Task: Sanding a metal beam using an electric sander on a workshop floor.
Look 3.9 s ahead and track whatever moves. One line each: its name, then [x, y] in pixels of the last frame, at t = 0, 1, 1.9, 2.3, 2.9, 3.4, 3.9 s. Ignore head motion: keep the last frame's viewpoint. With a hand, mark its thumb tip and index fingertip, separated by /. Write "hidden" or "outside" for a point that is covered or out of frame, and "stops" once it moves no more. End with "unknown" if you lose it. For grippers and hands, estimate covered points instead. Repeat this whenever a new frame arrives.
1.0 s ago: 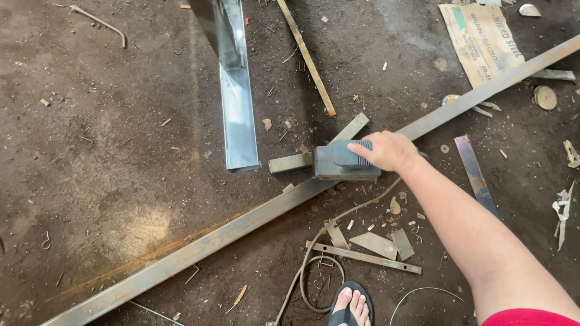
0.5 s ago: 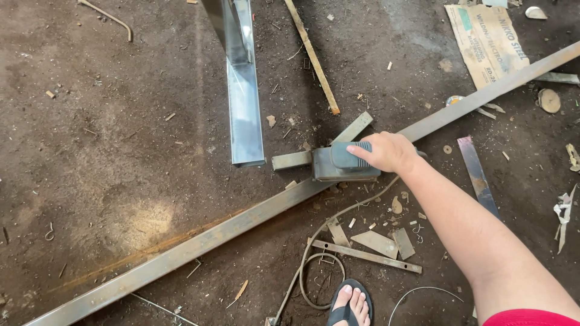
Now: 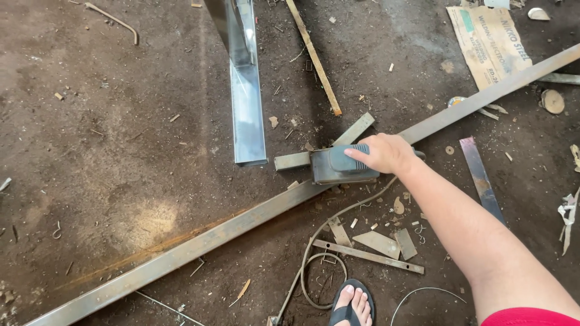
blue-gray electric sander: [345, 164] [334, 174] [331, 185] [325, 189] [323, 185] [318, 187] [311, 187]
right hand: [346, 149]/[366, 162] [334, 161]/[344, 158] [330, 174]/[344, 170] [324, 178]/[342, 180] [323, 174]/[342, 179] [318, 174]/[342, 180] [311, 175]/[335, 182]

